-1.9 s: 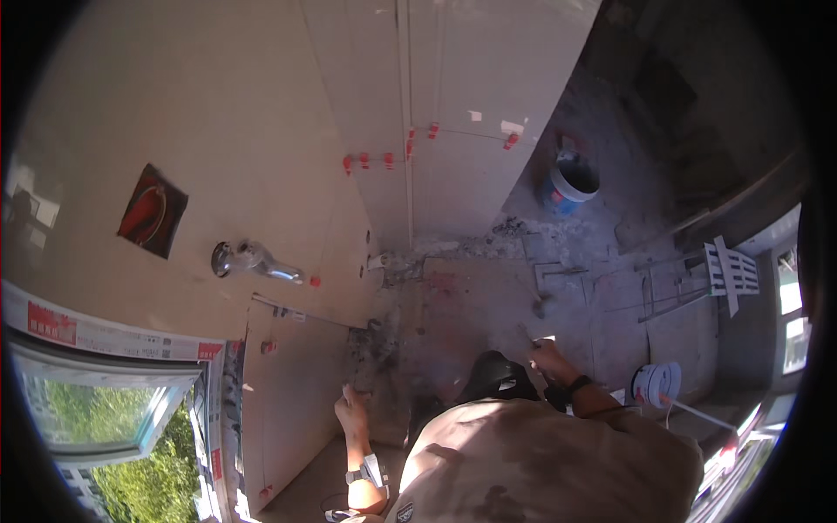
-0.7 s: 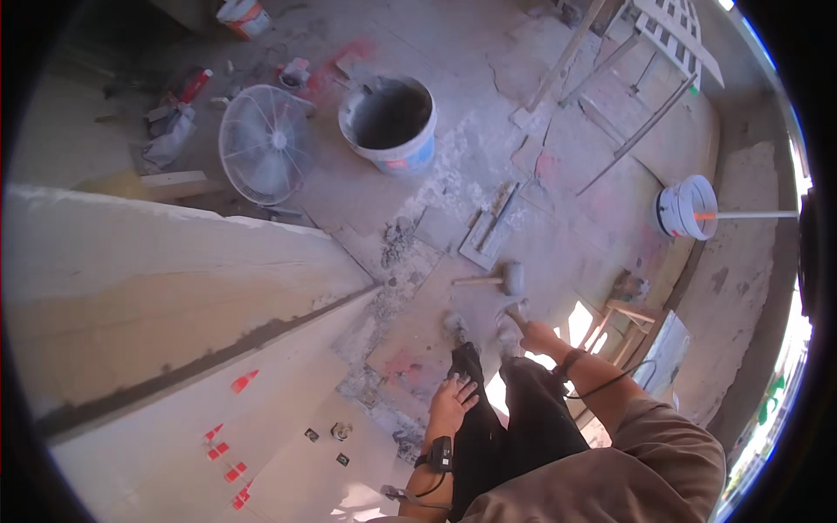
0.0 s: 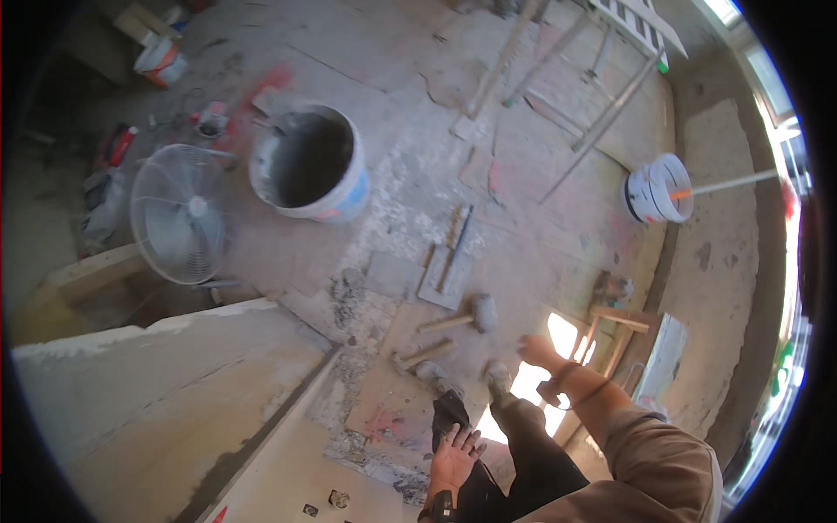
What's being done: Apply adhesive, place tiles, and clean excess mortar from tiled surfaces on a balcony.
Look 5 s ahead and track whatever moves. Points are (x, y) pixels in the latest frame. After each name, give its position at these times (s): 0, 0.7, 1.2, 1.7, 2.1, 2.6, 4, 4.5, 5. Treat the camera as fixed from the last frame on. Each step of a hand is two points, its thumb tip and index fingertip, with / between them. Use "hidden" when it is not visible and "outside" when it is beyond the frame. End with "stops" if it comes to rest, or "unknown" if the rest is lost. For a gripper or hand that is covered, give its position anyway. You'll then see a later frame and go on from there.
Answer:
metal trowel: hidden (329, 145) (342, 153) (314, 155) (357, 154) (345, 113) (386, 138) (385, 132) (453, 115)
left hand: (443, 434)/(457, 420) (374, 417)/(380, 400) (559, 380)/(557, 371) (562, 352)/(547, 353) (533, 375)/(522, 376) (572, 397)/(560, 395) (538, 374)/(535, 370) (540, 390)/(527, 388) (554, 424)/(545, 416)
right hand: (523, 345)/(521, 336) (454, 198)/(458, 200) (363, 153)/(366, 155) (347, 133)/(354, 129) (405, 162)/(406, 145) (383, 122)/(400, 131) (420, 161)/(423, 159) (435, 155)/(439, 154) (508, 133)/(509, 129)

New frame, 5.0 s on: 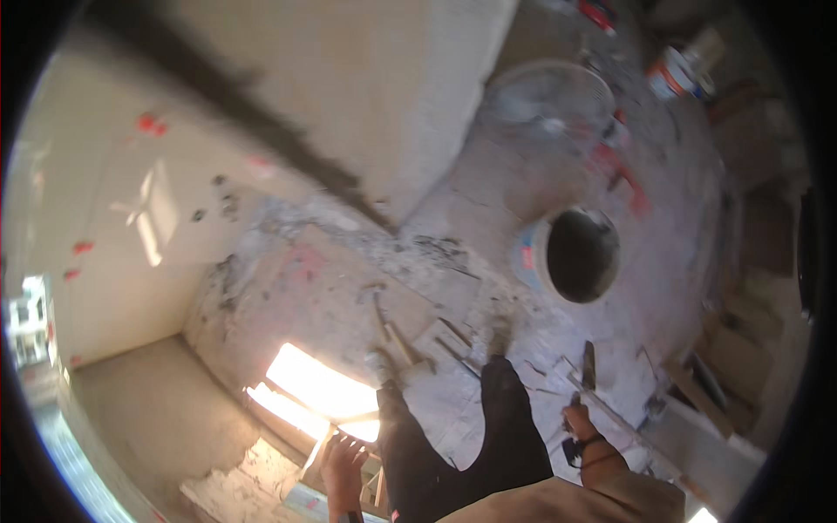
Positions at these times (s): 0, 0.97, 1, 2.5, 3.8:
metal trowel: (587, 370) (138, 367) (135, 363) (63, 350) (53, 308)
left hand: (341, 444)/(344, 434) (265, 482)/(272, 472) (262, 479)/(269, 469) (127, 379)/(132, 376) (129, 394)/(132, 392)
right hand: (562, 407)/(565, 408) (156, 402)/(164, 384) (152, 398)/(159, 380) (67, 361)/(65, 351) (53, 323)/(53, 314)

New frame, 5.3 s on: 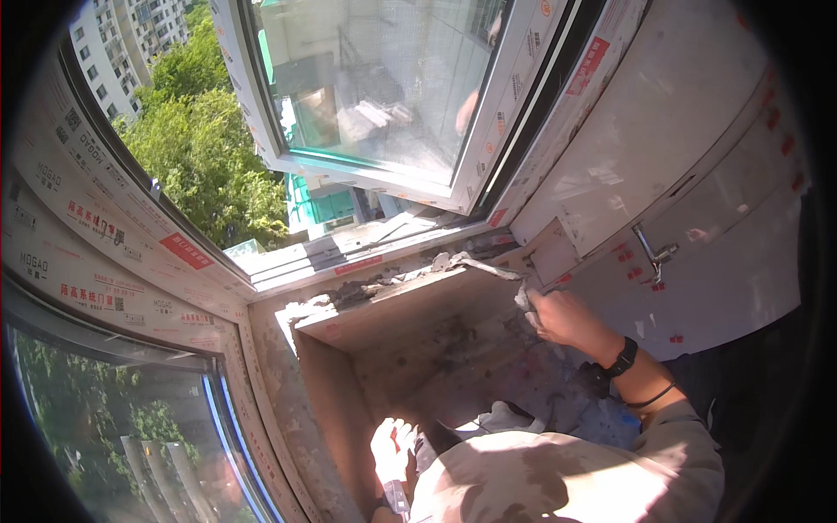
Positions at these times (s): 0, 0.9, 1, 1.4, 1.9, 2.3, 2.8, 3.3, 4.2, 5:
metal trowel: (501, 273) (556, 305) (565, 297) (549, 286) (534, 279) (525, 283) (533, 290) (549, 285) (573, 292) (577, 306)
left hand: (387, 421)/(391, 422) (377, 422)/(380, 422) (375, 424)/(379, 424) (375, 427)/(378, 428) (375, 434)/(379, 436) (371, 437)/(376, 439) (382, 422)/(387, 425) (384, 417)/(390, 420) (397, 423)/(401, 423) (462, 470)/(465, 466)
right hand: (527, 314)/(535, 304) (555, 339)/(553, 350) (563, 330)/(562, 342) (541, 327)/(548, 324) (521, 317)/(530, 316) (507, 317)/(513, 316) (515, 327)/(520, 324) (527, 333)/(532, 329) (571, 348)/(572, 331) (593, 362)/(580, 344)

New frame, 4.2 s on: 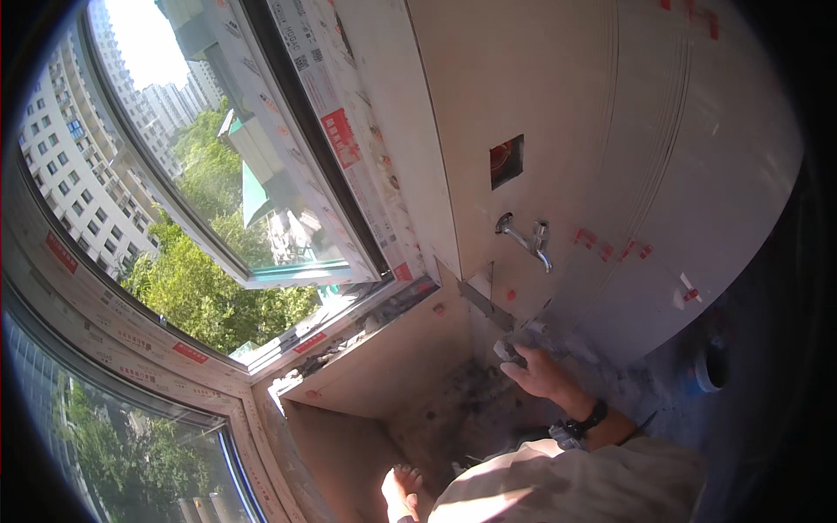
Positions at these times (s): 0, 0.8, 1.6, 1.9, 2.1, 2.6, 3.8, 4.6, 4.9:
metal trowel: (489, 311) (504, 323) (498, 431) (516, 437) (521, 426) (516, 427) outside outside outside
left hand: (396, 465)/(401, 465) (468, 501)/(472, 497) (476, 513)/(479, 508) (475, 520)/(478, 515) outside/(489, 519) outside/(551, 522) (657, 515)/(646, 512) (677, 451)/(670, 451) (673, 421)/(666, 418)
right hand: (504, 366)/(506, 348) (531, 373)/(518, 359) (524, 447)/(524, 439) (531, 452)/(536, 444) (534, 442)/(529, 430) (537, 419)/(542, 416) outside outside outside

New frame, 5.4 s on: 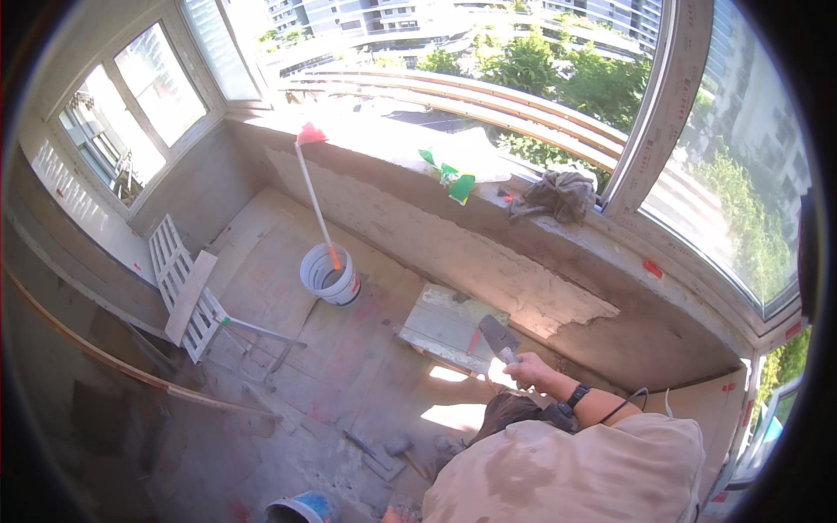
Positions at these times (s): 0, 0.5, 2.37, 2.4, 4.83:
metal trowel: (498, 339) (496, 327) (460, 317) stops
green and white plastic bag: (463, 163) (463, 163) (437, 126) (423, 123) outside
left hand: (391, 495)/(394, 496) (411, 454)/(411, 455) (450, 486)/(452, 483) (448, 484)/(449, 480) outside/(555, 522)
right hand: (504, 367)/(509, 371) (502, 335)/(507, 339) (449, 114)/(438, 110) (449, 113)/(437, 110) unknown

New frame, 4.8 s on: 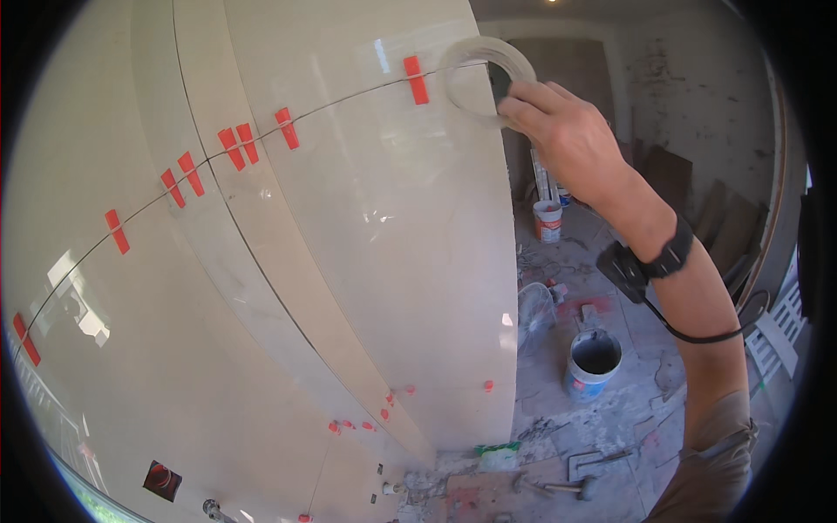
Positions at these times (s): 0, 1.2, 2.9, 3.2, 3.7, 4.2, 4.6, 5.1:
roll of masking tape: (487, 80) (405, 83) stops
dirty gray rag: hidden hidden hidden hidden (623, 507) (626, 510) (621, 514) outside
left hand: (405, 516)/(406, 519) (468, 473)/(467, 475) (621, 491)/(616, 486) outside (646, 507)/(646, 518) (629, 511)/(628, 517) (630, 512)/(629, 517) outside
right hand: (535, 128)/(515, 112) (571, 443)/(573, 433) unknown

